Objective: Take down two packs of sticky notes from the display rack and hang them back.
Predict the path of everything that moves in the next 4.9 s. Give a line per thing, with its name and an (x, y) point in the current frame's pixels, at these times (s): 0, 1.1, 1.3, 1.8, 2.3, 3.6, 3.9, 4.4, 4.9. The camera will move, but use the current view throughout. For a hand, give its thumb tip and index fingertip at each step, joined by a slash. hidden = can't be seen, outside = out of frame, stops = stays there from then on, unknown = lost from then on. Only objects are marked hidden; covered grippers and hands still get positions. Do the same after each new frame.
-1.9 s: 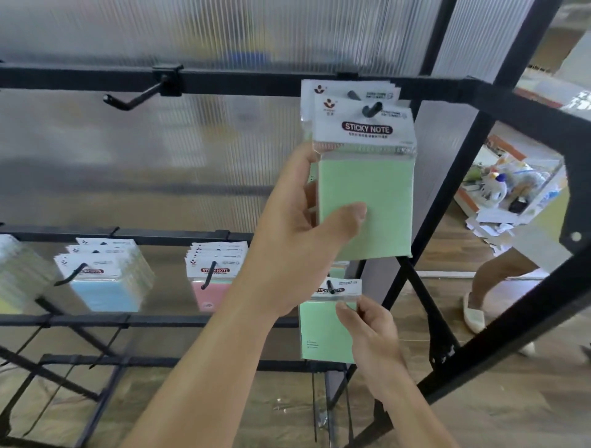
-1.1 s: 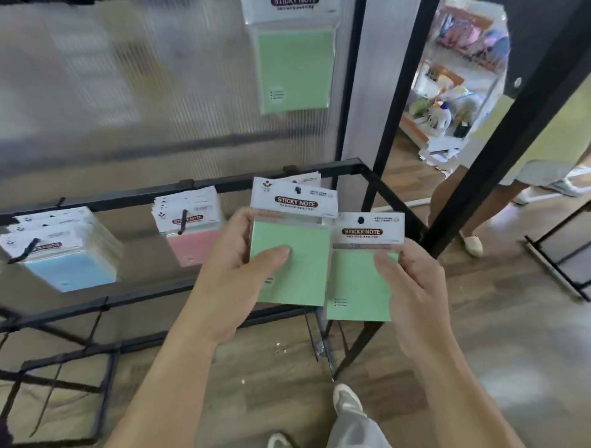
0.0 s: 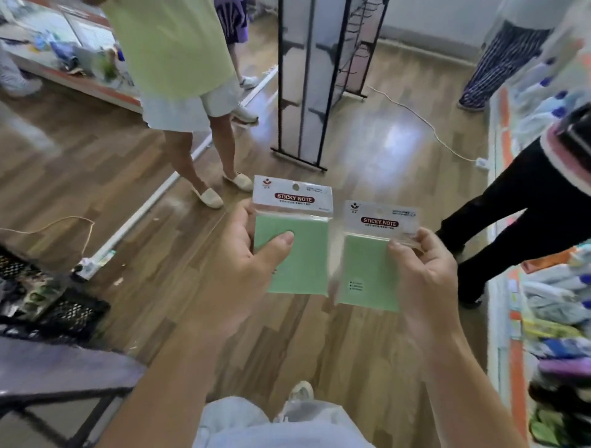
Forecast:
green sticky note pack: (292, 236) (398, 32) (416, 3) outside outside outside outside outside outside
green sticky note pack: (375, 257) (440, 36) (454, 7) outside outside outside outside outside outside
left hand: (291, 236)/(284, 208) (405, 12)/outside outside outside outside outside outside outside outside
right hand: (393, 241)/(387, 231) (449, 30)/(451, 20) (460, 4)/outside outside outside outside outside outside outside

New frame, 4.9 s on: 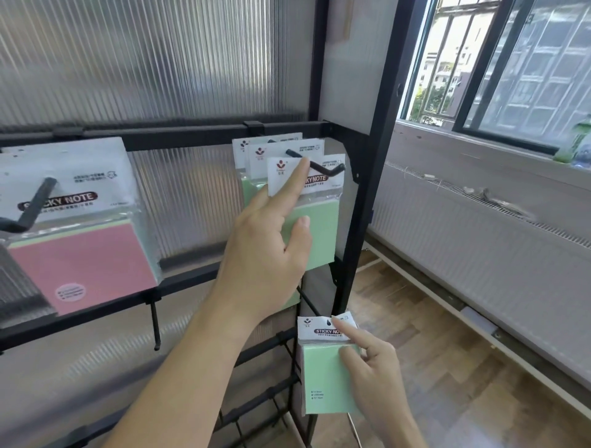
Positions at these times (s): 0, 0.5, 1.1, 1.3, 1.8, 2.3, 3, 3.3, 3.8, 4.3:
green sticky note pack: (307, 212) (308, 202) (289, 192) (295, 193) (287, 185) hidden hidden hidden hidden hidden
green sticky note pack: (329, 365) (322, 355) (290, 300) (285, 293) (294, 288) hidden hidden hidden hidden hidden
left hand: (306, 216)/(306, 156) (299, 238)/(295, 174) (270, 230)/(267, 169) (260, 244)/(252, 182) (215, 364)/(191, 316) outside unknown
right hand: (341, 350)/(324, 324) (334, 345)/(321, 320) (299, 302)/(292, 268) (297, 293)/(286, 267) (317, 287)/(302, 258) outside unknown

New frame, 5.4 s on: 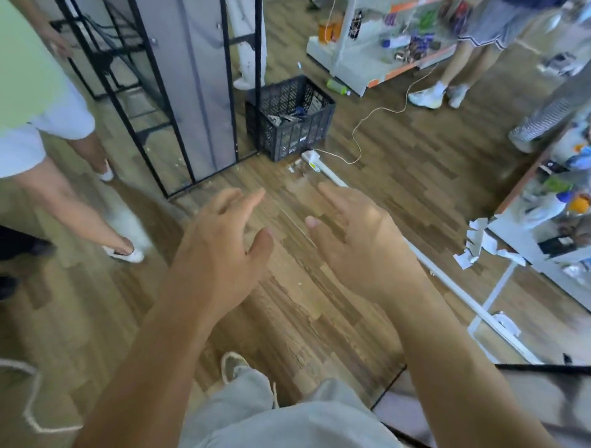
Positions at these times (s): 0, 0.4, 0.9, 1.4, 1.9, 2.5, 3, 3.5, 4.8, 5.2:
left hand: (269, 226)/(262, 185) (153, 122)/(148, 96) outside outside outside outside outside outside outside outside
right hand: (305, 217)/(317, 185) (215, 118)/(231, 89) outside outside outside outside outside outside outside outside

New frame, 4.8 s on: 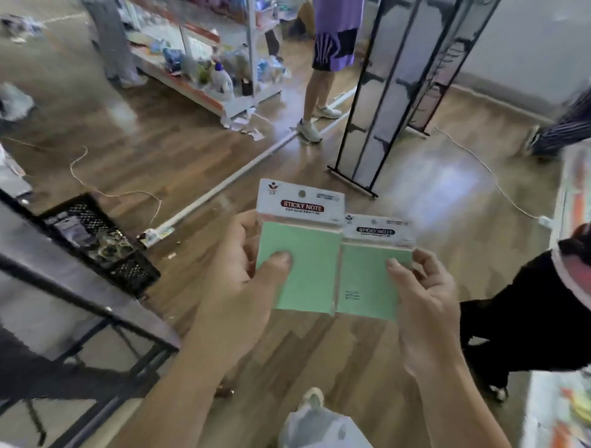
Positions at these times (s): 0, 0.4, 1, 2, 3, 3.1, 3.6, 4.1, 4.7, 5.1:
green sticky note pack: (298, 248) (382, 151) (449, 73) (537, 7) outside outside outside outside outside outside
green sticky note pack: (374, 268) (451, 172) (491, 97) (565, 18) outside outside outside outside stops
left hand: (284, 257)/(283, 218) (383, 147)/(380, 125) (448, 68)/(449, 56) (541, 2)/outside outside outside outside outside outside outside
right hand: (391, 259)/(394, 251) (464, 168)/(469, 157) (500, 96)/(504, 87) (571, 16)/(574, 9) outside outside outside outside stops

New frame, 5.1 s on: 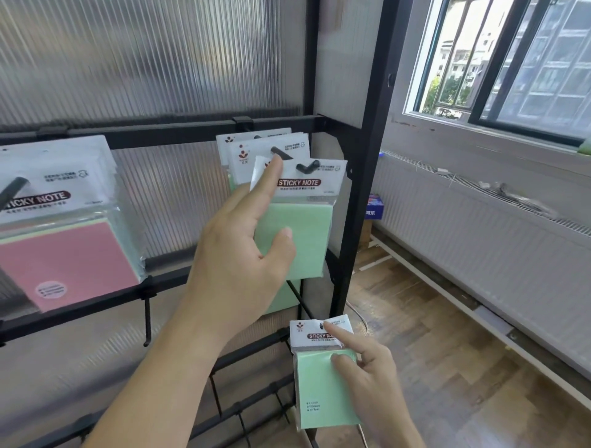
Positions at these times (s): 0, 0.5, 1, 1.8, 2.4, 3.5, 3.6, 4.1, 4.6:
green sticky note pack: (294, 218) (282, 200) (279, 190) (274, 181) hidden hidden hidden hidden hidden
green sticky note pack: (325, 372) (313, 348) (289, 301) (290, 292) hidden hidden hidden hidden hidden
left hand: (291, 227)/(283, 153) (277, 213)/(258, 146) (268, 207)/(243, 150) (173, 357)/(148, 313) outside unknown
right hand: (336, 361)/(315, 331) (321, 340)/(311, 313) (295, 304)/(292, 267) (218, 330)/(212, 283) outside unknown

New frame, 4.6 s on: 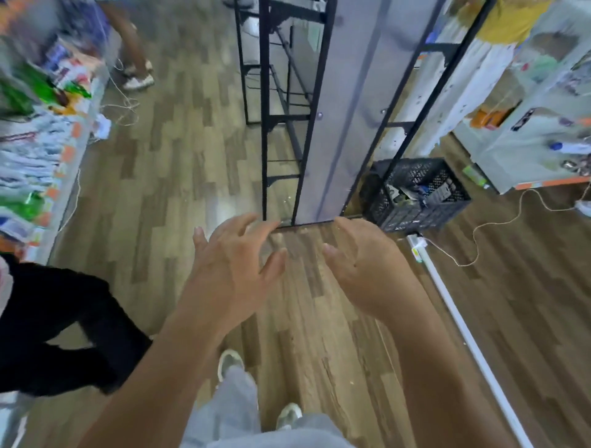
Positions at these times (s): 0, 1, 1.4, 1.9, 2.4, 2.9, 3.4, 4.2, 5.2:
green sticky note pack: hidden outside outside outside outside outside outside outside (210, 149)
green sticky note pack: hidden (319, 26) (319, 26) (319, 26) (319, 26) (302, 25) (275, 6) (200, 16) (118, 204)
left hand: (285, 246)/(277, 215) outside outside outside outside outside outside outside (221, 134)/(217, 134)
right hand: (324, 242)/(335, 217) (203, 33)/(216, 23) outside outside/(283, 4) (303, 19)/(316, 15) (297, 13)/(299, 11) outside (199, 5)/(201, 4) (103, 202)/(109, 195)

